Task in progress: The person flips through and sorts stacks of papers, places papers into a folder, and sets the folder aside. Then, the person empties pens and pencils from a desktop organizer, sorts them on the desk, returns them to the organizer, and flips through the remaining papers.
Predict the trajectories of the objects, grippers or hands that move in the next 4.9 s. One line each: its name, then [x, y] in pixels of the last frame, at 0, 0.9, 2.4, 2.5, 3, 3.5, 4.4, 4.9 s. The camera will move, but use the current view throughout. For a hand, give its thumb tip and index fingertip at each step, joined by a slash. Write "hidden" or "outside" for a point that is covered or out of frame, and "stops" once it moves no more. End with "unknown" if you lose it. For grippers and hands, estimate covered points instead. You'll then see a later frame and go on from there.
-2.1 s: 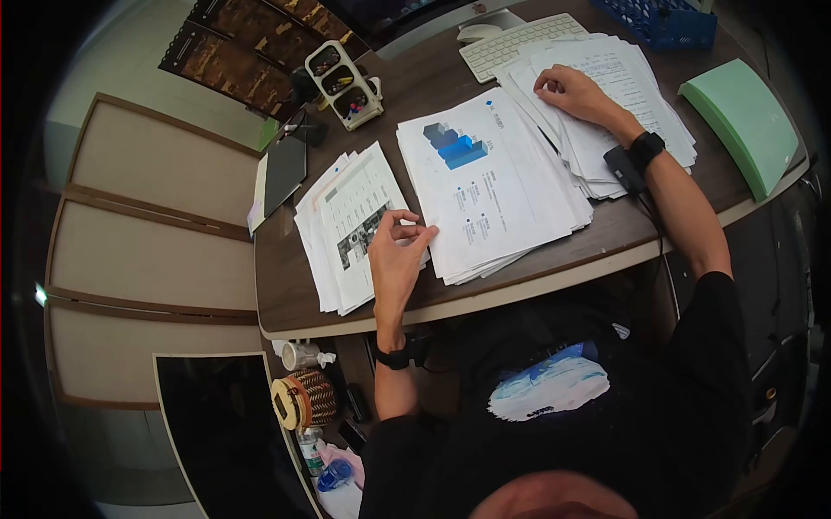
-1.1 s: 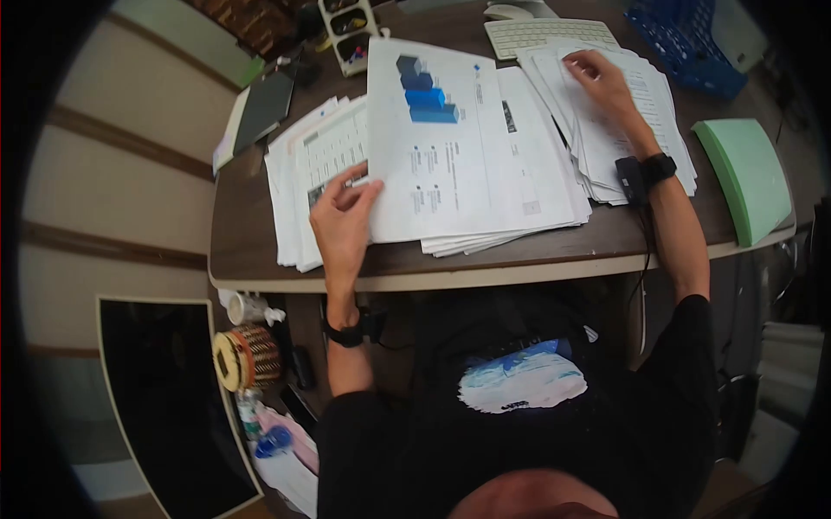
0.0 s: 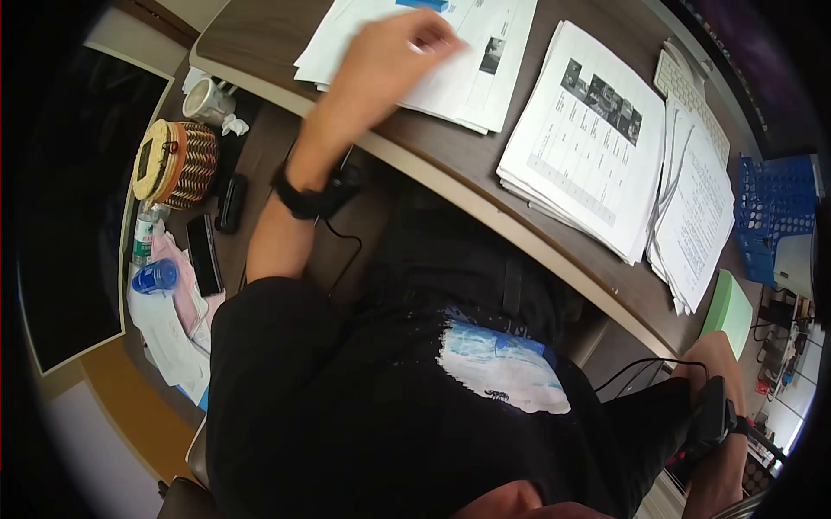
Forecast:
sheet with table and black-and-white photos: [587, 136] [582, 118] [415, 30] [415, 30] [415, 30] hidden hidden hidden
sheet with two purple-gray pictures: hidden hidden [600, 129] [602, 131] [593, 111] [466, 18] [511, 33] [511, 33]
sheet with wooden railing photo: hidden hidden hidden hidden [571, 207] [571, 207] [638, 150] [648, 151]
left hand: [460, 50]/[441, 38] [525, 110]/[521, 88] [544, 134]/[527, 101] [545, 132]/[533, 102] [534, 105]/[528, 84] [383, 16]/outside [551, 138]/[544, 102] [546, 118]/[543, 90]

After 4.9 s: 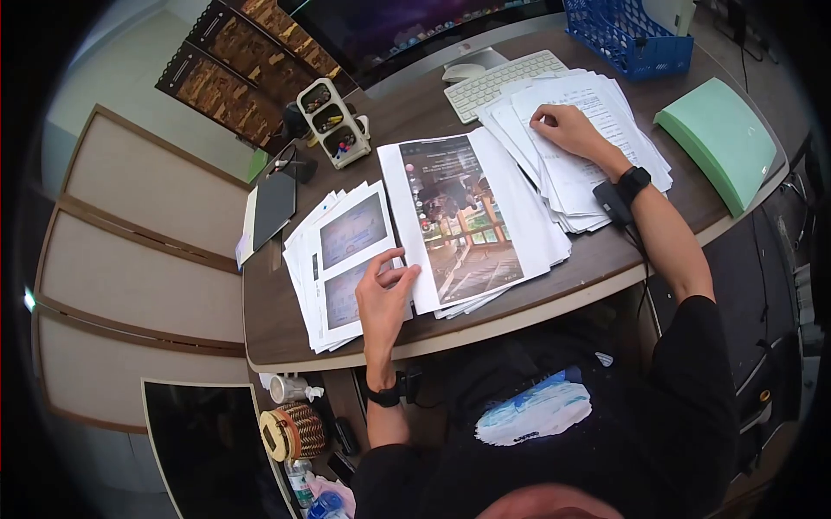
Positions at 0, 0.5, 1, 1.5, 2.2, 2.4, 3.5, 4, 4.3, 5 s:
sheet with wooden railing photo: [457, 218] [354, 224] [347, 258] [347, 258] hidden hidden hidden hidden hidden hidden
sheet with car screenshot and red caption: hidden [469, 218] [469, 218] [464, 217] [356, 230] [354, 258] [369, 320] hidden hidden hidden
sheet with black screenshot: hidden hidden hidden hidden [460, 216] [460, 216] [345, 229] [354, 255] stops
left hand: [415, 269]/[401, 255] [315, 283]/[314, 282] [361, 283]/[344, 276] [418, 267]/[403, 254] [313, 284]/[308, 277] [309, 299]/[303, 294] [322, 288]/[311, 282] [373, 282]/[359, 276] [433, 270]/[416, 260] [418, 269]/[407, 257]

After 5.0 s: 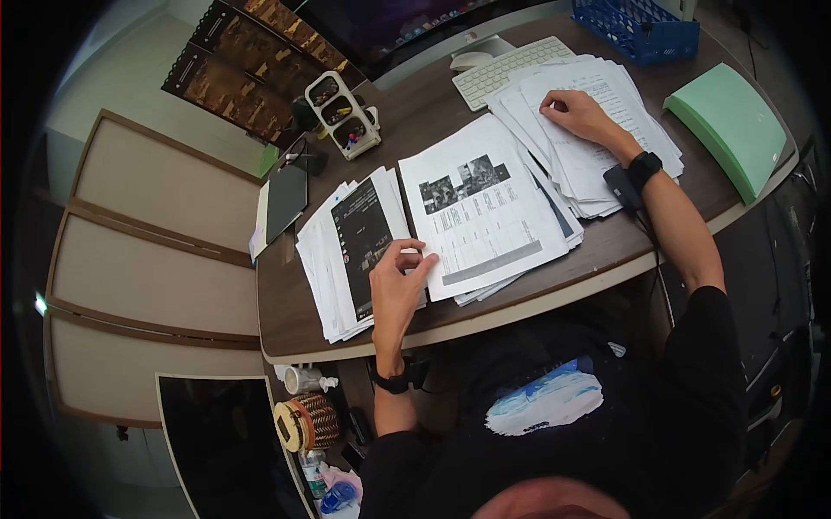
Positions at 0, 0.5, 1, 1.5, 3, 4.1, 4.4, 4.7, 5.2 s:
sheet with table, photos and gray band: [476, 210] [394, 211] [367, 249] [367, 249] hidden hidden hidden hidden hidden
sheet with blue triangular diagram: hidden [484, 198] [484, 198] [476, 200] [367, 243] hidden hidden hidden hidden
sheet with text and navy panel: hidden hidden hidden hidden [485, 207] [383, 224] [360, 251] stops
left hand: [430, 257]/[418, 245] [355, 265]/[347, 258] [346, 280]/[334, 273] [435, 255]/[419, 241] [455, 259]/[428, 245] [336, 273]/[332, 265] [319, 293]/[313, 288] [403, 259]/[387, 253] [440, 244]/[422, 230]

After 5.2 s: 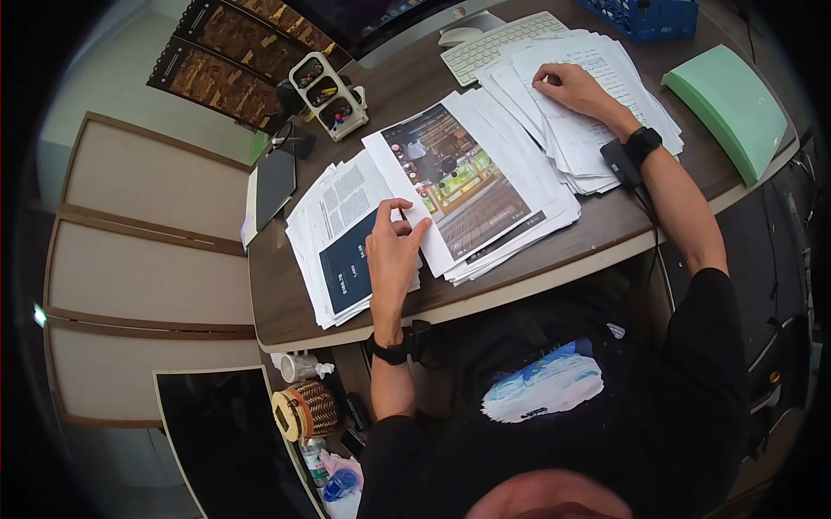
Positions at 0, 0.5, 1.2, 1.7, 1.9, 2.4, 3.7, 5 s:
sheet with market stall photo: [454, 179] [368, 205] [349, 220] [349, 220] [349, 220] hidden hidden hidden
sheet with orange and black screenshot: hidden [474, 180] [469, 181] [437, 186] [369, 186] [351, 238] stops
left hand: [428, 224]/[409, 211] [333, 253]/[323, 248] [429, 233]/[408, 220] [402, 229]/[393, 219] [337, 246]/[333, 237] [343, 268]/[329, 257] [481, 258]/[471, 229] [480, 258]/[471, 229]

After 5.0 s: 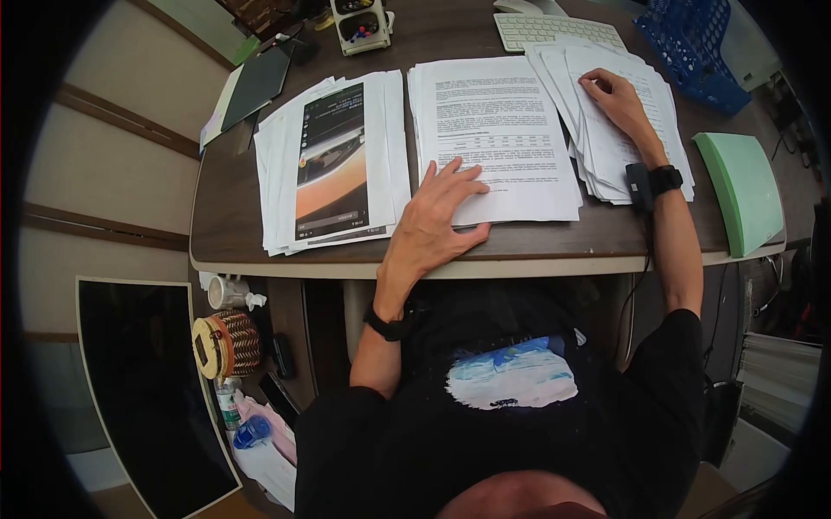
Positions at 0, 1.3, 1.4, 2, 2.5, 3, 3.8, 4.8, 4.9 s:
right hand: [585, 83]/[585, 82] [586, 83]/[585, 82] [586, 84]/[585, 81] [585, 83]/[586, 82] [586, 83]/[586, 82] [585, 84]/[586, 83] [563, 106]/[567, 102] stops

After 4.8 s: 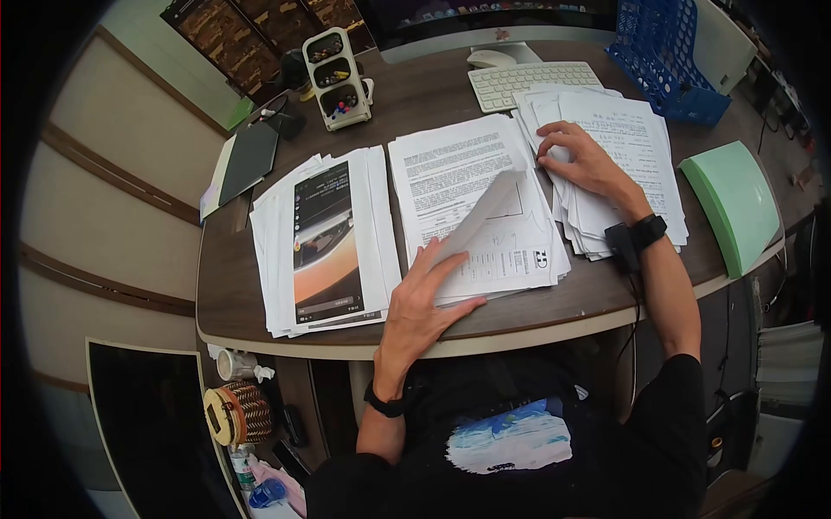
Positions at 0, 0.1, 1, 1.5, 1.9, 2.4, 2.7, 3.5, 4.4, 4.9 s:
sheaf of printed text pages: [474, 205] [470, 203] [450, 204] [468, 202] [469, 203] [443, 197] [457, 197] [464, 200] [436, 192] [453, 197]
left hand: [475, 297]/[465, 257] [475, 298]/[462, 260] [413, 253]/[405, 254] [464, 287]/[456, 257] [449, 274]/[445, 257] [405, 254]/[400, 243] [448, 278]/[443, 254] [447, 276]/[439, 264] [397, 249]/[390, 242] [473, 296]/[456, 267]

